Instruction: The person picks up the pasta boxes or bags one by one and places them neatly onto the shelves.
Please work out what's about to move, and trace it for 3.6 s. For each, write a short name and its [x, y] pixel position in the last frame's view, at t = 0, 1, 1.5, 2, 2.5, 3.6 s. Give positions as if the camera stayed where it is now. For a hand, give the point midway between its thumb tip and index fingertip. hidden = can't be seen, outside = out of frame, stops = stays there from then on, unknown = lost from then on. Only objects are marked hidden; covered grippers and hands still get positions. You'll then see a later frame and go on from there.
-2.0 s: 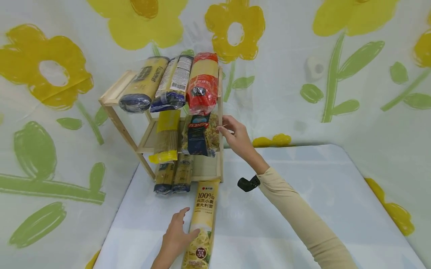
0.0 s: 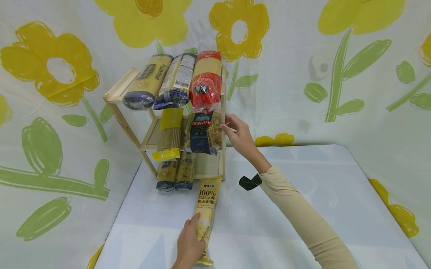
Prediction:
long yellow 100% spaghetti packet: [204, 217] [202, 204] [203, 191] [203, 178] [203, 169] [206, 158]
left hand: [198, 229] [194, 218] [195, 205] [197, 189] [200, 178] [204, 163]

